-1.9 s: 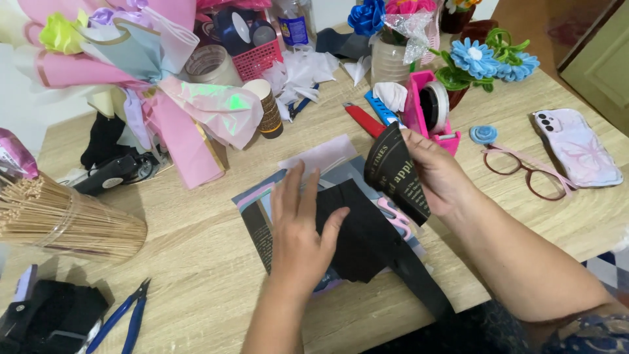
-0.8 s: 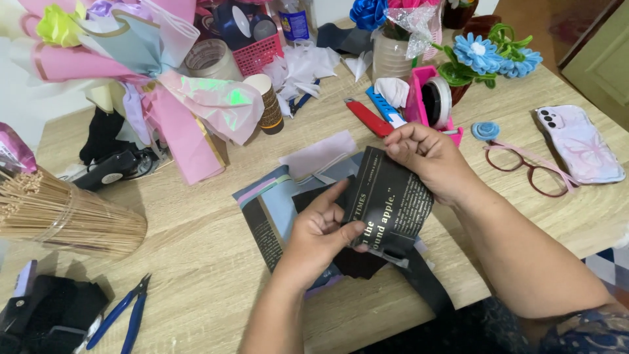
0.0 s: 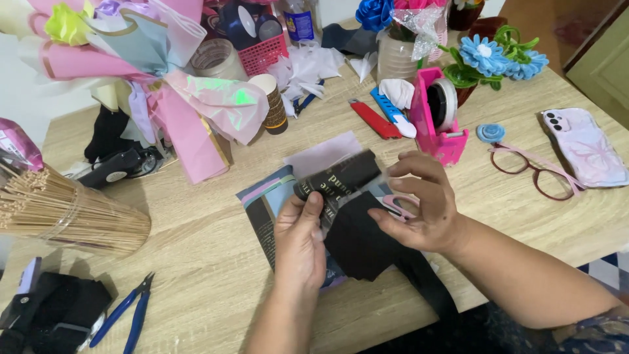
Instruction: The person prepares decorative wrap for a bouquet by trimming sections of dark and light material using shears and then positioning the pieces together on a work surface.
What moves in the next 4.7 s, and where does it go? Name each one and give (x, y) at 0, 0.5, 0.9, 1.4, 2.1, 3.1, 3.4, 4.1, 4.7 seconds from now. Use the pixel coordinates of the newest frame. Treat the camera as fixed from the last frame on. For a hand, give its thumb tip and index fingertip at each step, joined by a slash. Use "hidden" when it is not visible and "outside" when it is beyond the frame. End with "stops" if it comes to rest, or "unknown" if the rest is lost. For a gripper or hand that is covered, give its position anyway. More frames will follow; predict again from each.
small black wrapping paper piece with gold text: (339, 179) (325, 166) (331, 187) (324, 186) (315, 189) (320, 191) (332, 195) (305, 222) (346, 231)
clear tape strip: hidden hidden hidden hidden hidden (367, 208) (364, 210) (363, 206) (402, 146)
left hand: (320, 188)/(321, 194) (314, 187)/(311, 197) (322, 187)/(325, 197) (331, 195)/(342, 208) (335, 205)/(343, 222) (374, 222)/(355, 210) (356, 214)/(355, 195) (353, 212)/(359, 224) (365, 254)/(375, 255)
right hand: (368, 212)/(392, 183) (344, 210)/(340, 226) (343, 217)/(347, 225) (368, 231)/(369, 222) (380, 207)/(373, 221) (377, 195)/(376, 195) (377, 200)/(377, 200) (375, 193)/(375, 194) (410, 127)/(412, 131)

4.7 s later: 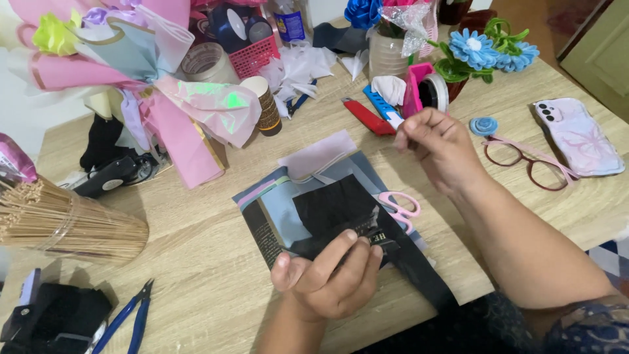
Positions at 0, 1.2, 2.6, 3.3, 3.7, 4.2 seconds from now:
small black wrapping paper piece with gold text: (344, 234) (402, 255) (383, 251) (390, 235) (368, 211) (334, 215)
clear tape strip: (398, 146) outside outside outside outside hidden
left hand: (364, 257)/(374, 257) (401, 267)/(400, 273) (387, 263)/(399, 271) (392, 259)/(398, 264) (342, 216)/(352, 230) (295, 186)/(287, 183)
right hand: (405, 126)/(408, 130) outside outside (524, 232)/(528, 223) (403, 242)/(400, 230) (365, 162)/(341, 161)

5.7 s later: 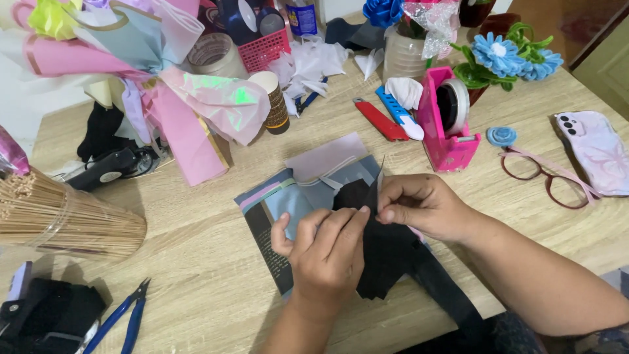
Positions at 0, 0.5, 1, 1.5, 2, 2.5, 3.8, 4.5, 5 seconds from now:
small black wrapping paper piece with gold text: (371, 202) (364, 226) (349, 221) (333, 208) (334, 207) (333, 206) (375, 241) (350, 242) (321, 229)
clear tape strip: hidden (374, 203) (371, 205) (382, 189) (396, 186) (406, 182) (620, 230) hidden hidden
left hand: (352, 216)/(367, 212) (334, 213)/(355, 218) (331, 210)/(333, 216) (296, 202)/(298, 204) (299, 204)/(301, 207) (296, 202)/(298, 204) (330, 215)/(328, 217) (303, 208)/(306, 209) (270, 200)/(273, 200)
right hand: (382, 215)/(381, 214) (382, 216)/(380, 214) (387, 210)/(383, 206) (404, 189)/(405, 189) (425, 188)/(420, 187) (436, 185)/(431, 183) outside/(626, 209) (416, 245)/(385, 206) (394, 225)/(380, 209)

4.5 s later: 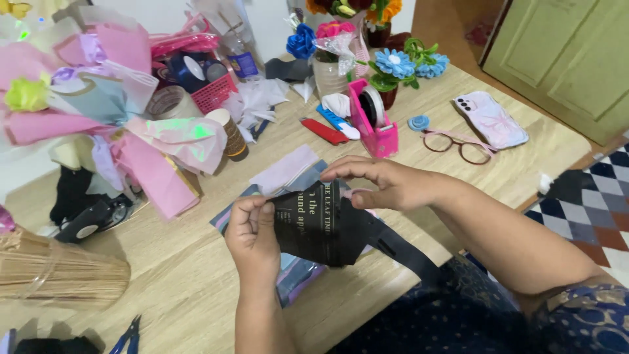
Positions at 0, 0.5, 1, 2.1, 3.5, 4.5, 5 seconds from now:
small black wrapping paper piece with gold text: (309, 221) (282, 215) (294, 215) (310, 190) (308, 183) (303, 187) (312, 185)
left hand: (265, 203)/(267, 202) (237, 202)/(239, 202) (253, 202)/(255, 201) (305, 202)/(305, 189) (297, 202)/(300, 201) (290, 202)/(296, 206) (292, 203)/(296, 209)
right hand: (350, 201)/(325, 182) (335, 195)/(324, 188) (359, 135)/(330, 137) (327, 188)/(326, 185) (309, 206)/(308, 196) (316, 196)/(317, 196) (324, 187)/(327, 187)

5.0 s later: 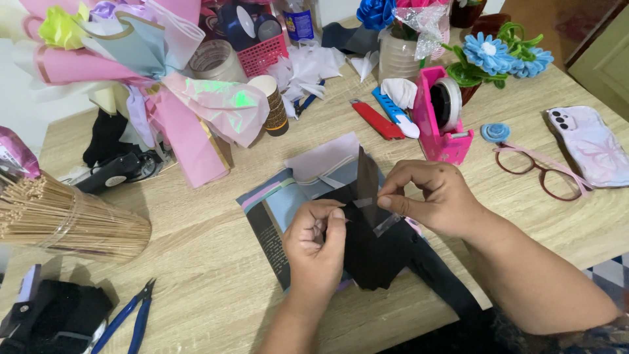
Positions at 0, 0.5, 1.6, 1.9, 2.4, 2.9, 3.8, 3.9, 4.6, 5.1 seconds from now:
small black wrapping paper piece with gold text: (366, 195) (319, 181) (403, 240) (502, 284) (432, 199) (489, 293) (490, 275) (493, 280) (489, 264) (493, 270)
clear tape strip: (381, 218) (451, 137) outside outside (624, 239) (628, 240) outside outside (627, 236) outside
left hand: (338, 211)/(341, 220) (272, 204)/(273, 209) (387, 267)/(389, 259) (451, 311)/(449, 307) (444, 305)/(445, 297) (442, 299)/(443, 293) (440, 295)/(438, 289) stops
right hand: (379, 200)/(382, 200) (463, 111)/(467, 111) outside outside (618, 242)/outside (625, 239)/outside outside outside (625, 240)/outside (624, 255)/outside

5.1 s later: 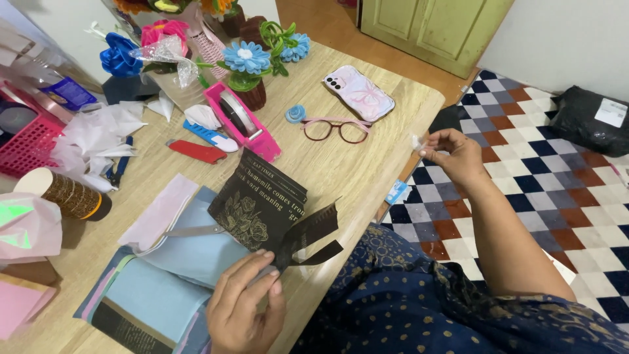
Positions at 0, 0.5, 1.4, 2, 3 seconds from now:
small black wrapping paper piece with gold text: (307, 233) (308, 232) (290, 224) (183, 227) (196, 251)
left hand: (277, 281)/(275, 275) (276, 279)/(275, 274) (267, 279)/(266, 271) (116, 283)/(123, 280) (156, 265)/(152, 267)
right hand: (419, 155)/(429, 142) (418, 144)/(419, 138) (428, 138)/(430, 134) (330, 170)/(327, 141) (223, 233)/(221, 219)

